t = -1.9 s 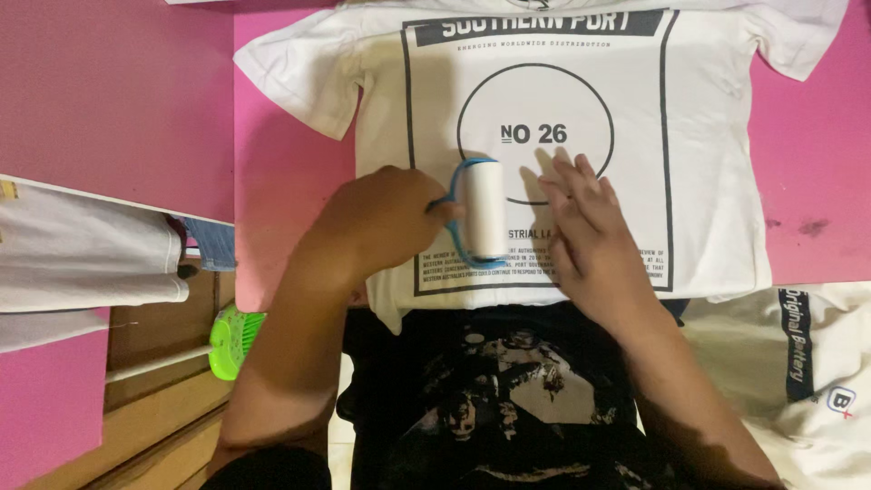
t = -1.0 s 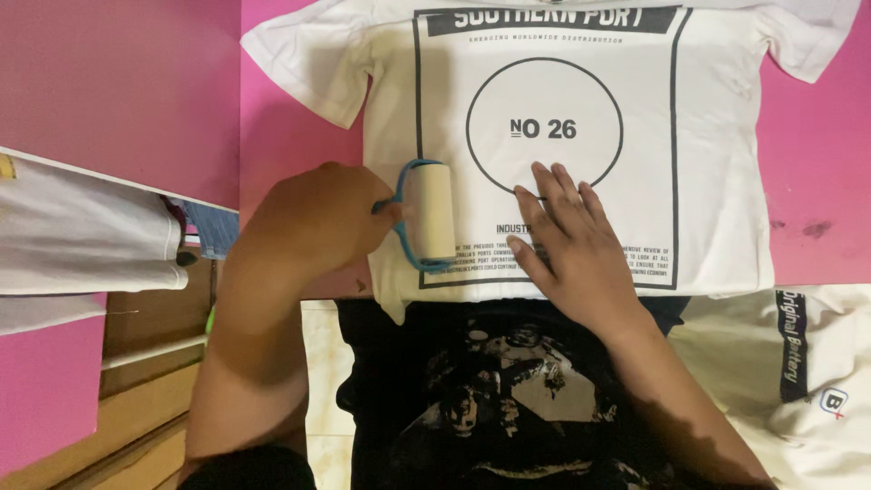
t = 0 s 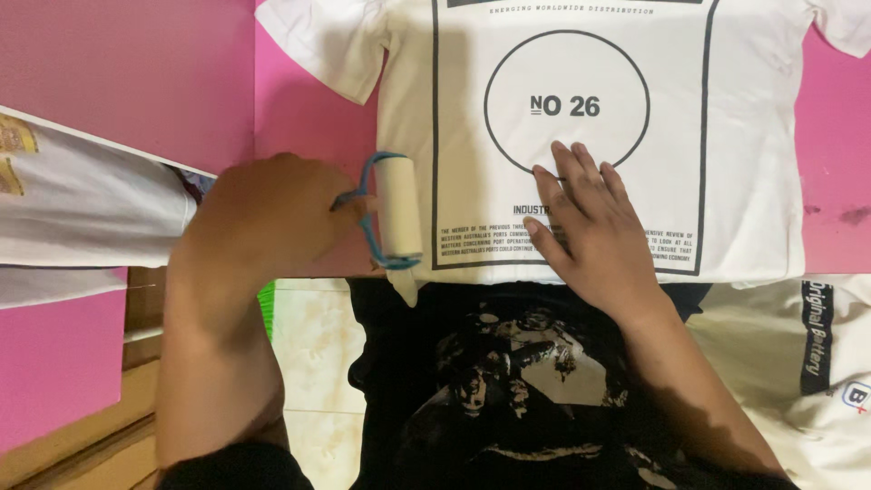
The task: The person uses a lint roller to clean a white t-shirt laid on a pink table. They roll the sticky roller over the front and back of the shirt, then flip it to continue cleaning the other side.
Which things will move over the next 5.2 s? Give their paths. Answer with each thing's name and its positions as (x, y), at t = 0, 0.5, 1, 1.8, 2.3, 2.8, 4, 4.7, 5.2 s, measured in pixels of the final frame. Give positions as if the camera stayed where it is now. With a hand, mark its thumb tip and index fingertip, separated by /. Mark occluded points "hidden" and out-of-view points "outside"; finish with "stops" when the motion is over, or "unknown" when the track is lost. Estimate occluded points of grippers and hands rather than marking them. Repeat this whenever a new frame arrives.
blue-handled lint roller: (391, 208) (437, 230) (502, 228) (567, 227) (620, 233) (650, 234) (819, 246) (343, 72) (301, 52)
left hand: (364, 205)/(331, 214) (422, 231)/(393, 239) (481, 230)/(443, 246) (553, 227)/(512, 245) (600, 227)/(556, 247) (634, 235)/(583, 246) (791, 247)/(727, 252) (352, 138)/(337, 106) (324, 118)/(333, 79)
right hand: (530, 222)/(538, 172) (528, 222)/(538, 171) (603, 225)/(615, 167) (607, 221)/(617, 168) (695, 217)/(686, 171) (819, 220)/(809, 177) outside/(863, 180) (828, 175)/(824, 126) (788, 68)/(787, 31)

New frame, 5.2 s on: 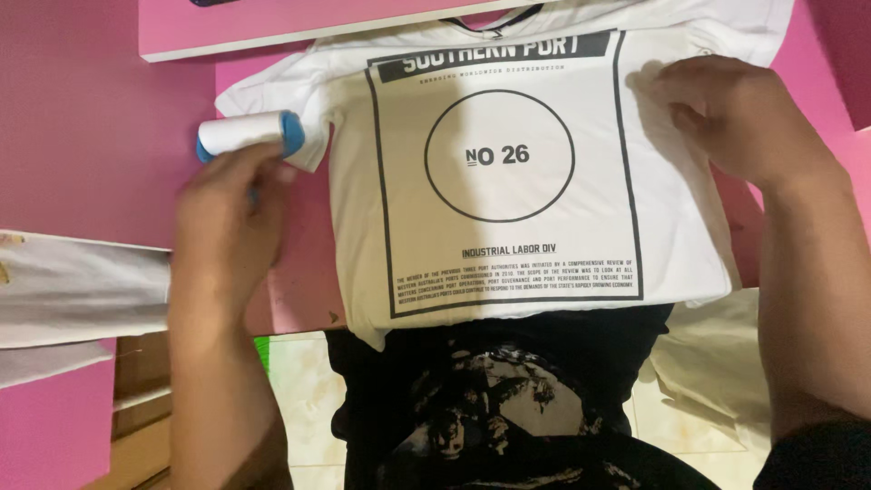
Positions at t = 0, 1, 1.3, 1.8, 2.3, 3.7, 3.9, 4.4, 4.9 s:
blue-handled lint roller: (245, 139) (229, 134) (229, 134) (229, 134) (226, 137) (446, 137) (434, 145) (522, 132) (564, 119)
white "No 26" t-shirt: (501, 178) (497, 174) (491, 127) (502, 130) stops
left hand: (269, 192)/(275, 158) (349, 124)/(349, 120) (334, 84)/(332, 75) (291, 145)/(278, 115) (234, 174)/(167, 122) (407, 159)/(422, 92) (411, 162)/(418, 109) (492, 149)/(501, 90) (538, 136)/(545, 76)
right hand: (675, 107)/(666, 78) (673, 84)/(664, 78) (677, 39)/(672, 30) (693, 72)/(675, 50) (430, 223)/(398, 175) (528, 147)/(511, 119) (561, 147)/(540, 117) (640, 105)/(617, 85) (717, 105)/(711, 84)

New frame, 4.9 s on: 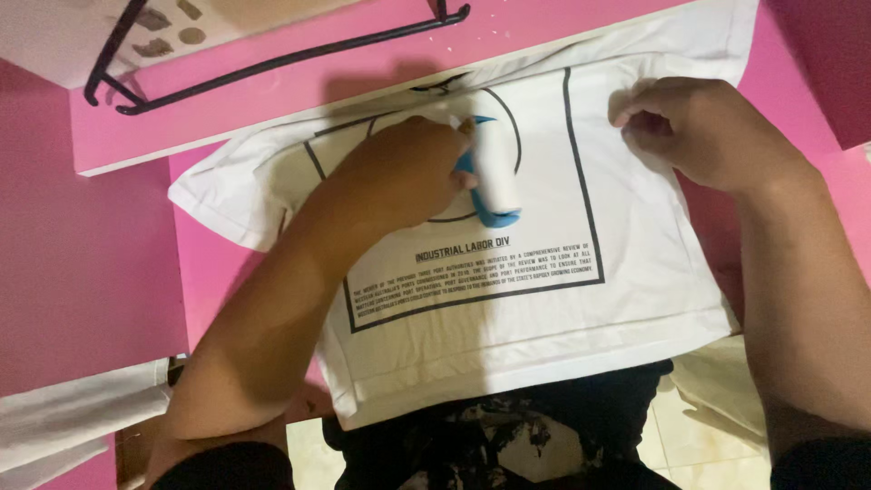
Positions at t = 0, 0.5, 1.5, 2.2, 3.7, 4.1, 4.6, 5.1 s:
blue-handled lint roller: (490, 167) (541, 155) (667, 168) (591, 177) (447, 215) (447, 220) (422, 225) (375, 237)
left hand: (468, 186)/(468, 131) (524, 165)/(517, 115) (653, 180)/(640, 142) (585, 190)/(557, 166) (436, 231)/(426, 184) (435, 240)/(425, 181) (407, 242)/(395, 182) (357, 250)/(355, 201)
right hand: (627, 136)/(618, 118) (644, 132)/(643, 118) (677, 148)/(672, 136) (673, 116)/(670, 128) (527, 241)/(519, 184) (511, 273)/(500, 208) (484, 282)/(472, 222) (440, 280)/(436, 225)

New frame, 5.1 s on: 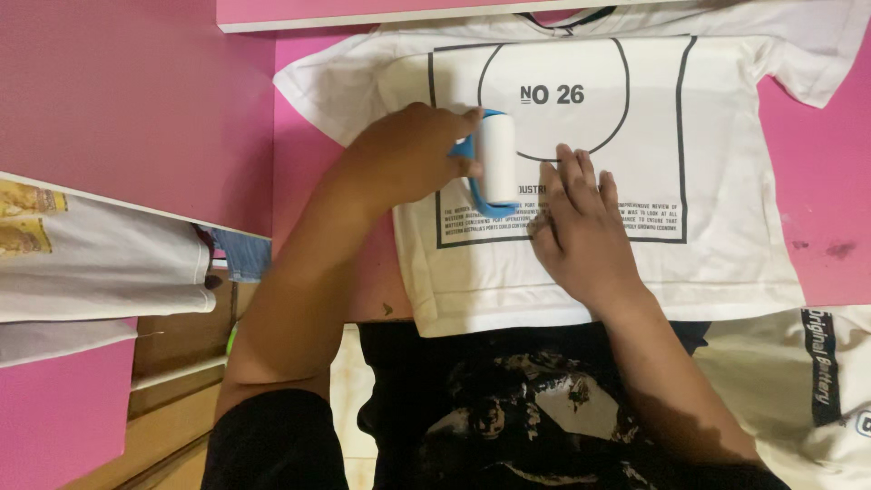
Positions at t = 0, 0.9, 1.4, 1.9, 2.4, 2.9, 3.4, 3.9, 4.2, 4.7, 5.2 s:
blue-handled lint roller: (491, 161) (412, 166) (442, 217) (410, 219) (419, 211) (394, 225) (424, 221) (495, 213) (530, 212) (595, 205) (624, 214)
left hand: (470, 170)/(477, 118) (386, 169)/(392, 127) (423, 231)/(428, 163) (392, 228)/(393, 165) (398, 225)/(398, 167) (369, 229)/(378, 180) (412, 233)/(416, 173) (469, 228)/(465, 165) (514, 226)/(510, 163) (576, 223)/(573, 153) (595, 232)/(602, 161)
right hand: (539, 221)/(550, 163) (527, 225)/(527, 178) (525, 226)/(525, 179) (521, 227)/(519, 180) (415, 343)/(392, 301) (384, 393)/(352, 361) (490, 337)/(486, 332) (683, 238)/(704, 185) (666, 240)/(687, 179) (662, 236)/(682, 180) (744, 221)/(758, 194)

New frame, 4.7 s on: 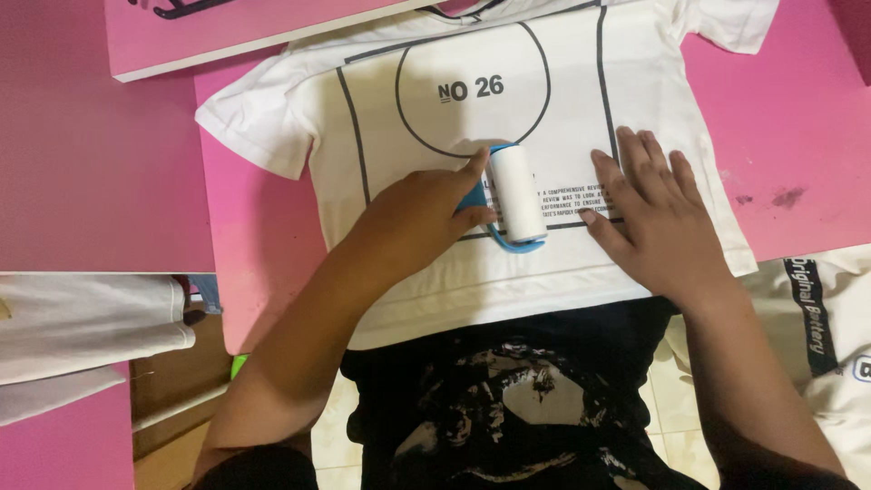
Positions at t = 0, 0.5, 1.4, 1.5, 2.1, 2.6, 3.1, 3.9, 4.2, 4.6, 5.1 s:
blue-handled lint roller: (510, 196) (543, 200) (578, 198) (605, 197) (624, 187) (675, 185) (715, 197) (710, 244) (661, 243) (660, 247) (617, 250)
left hand: (491, 218)/(482, 146) (515, 223)/(514, 148) (562, 216)/(560, 144) (591, 216)/(586, 147) (611, 204)/(601, 142) (667, 198)/(649, 133) (699, 220)/(698, 146) (695, 263)/(691, 189) (654, 262)/(645, 188) (646, 270)/(633, 196) (608, 274)/(597, 203)
right hand: (587, 215)/(599, 155) (664, 188)/(672, 159) (730, 188)/(739, 160) (731, 188)/(740, 162) (737, 183)/(752, 155) (800, 177)/(789, 154) (772, 221)/(774, 207) (747, 225)/(769, 217) (750, 223)/(767, 219) (786, 209)/(783, 190) (733, 216)/(698, 179)

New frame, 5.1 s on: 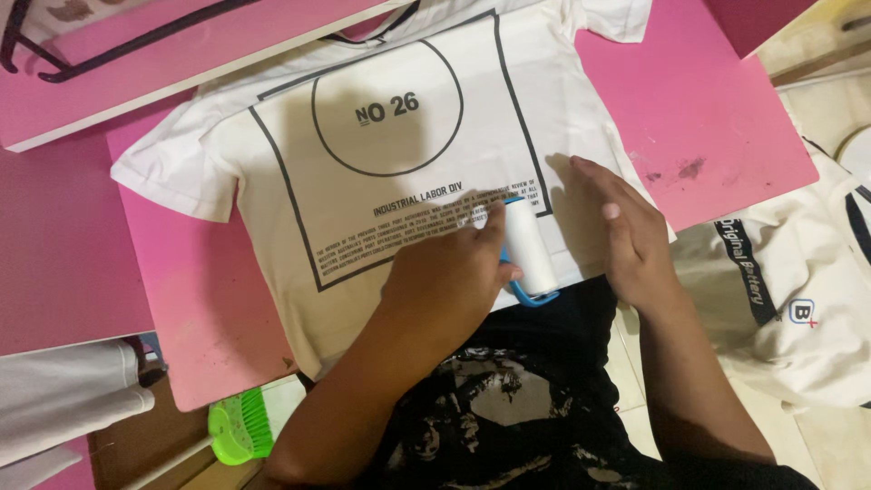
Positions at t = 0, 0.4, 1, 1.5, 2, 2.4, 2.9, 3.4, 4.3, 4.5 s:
blue-handled lint roller: (521, 250) (501, 260) (489, 263) (446, 277) (423, 285) (409, 291) (378, 298) (359, 314) (333, 315) (280, 340)
left hand: (517, 275)/(496, 208) (494, 286)/(474, 218) (479, 292)/(457, 223) (434, 304)/(419, 242) (413, 303)/(399, 240) (389, 318)/(377, 249) (360, 326)/(347, 259) (342, 340)/(331, 274) (315, 341)/(304, 274) (262, 366)/(252, 306)
right hand: (613, 201)/(585, 169) (608, 202)/(575, 176) (596, 205)/(571, 180) (520, 242)/(503, 200) (514, 231)/(501, 194) (453, 281)/(432, 243) (445, 268)/(429, 221) (426, 286)/(404, 240) (365, 287)/(350, 234) (359, 290)/(343, 241)

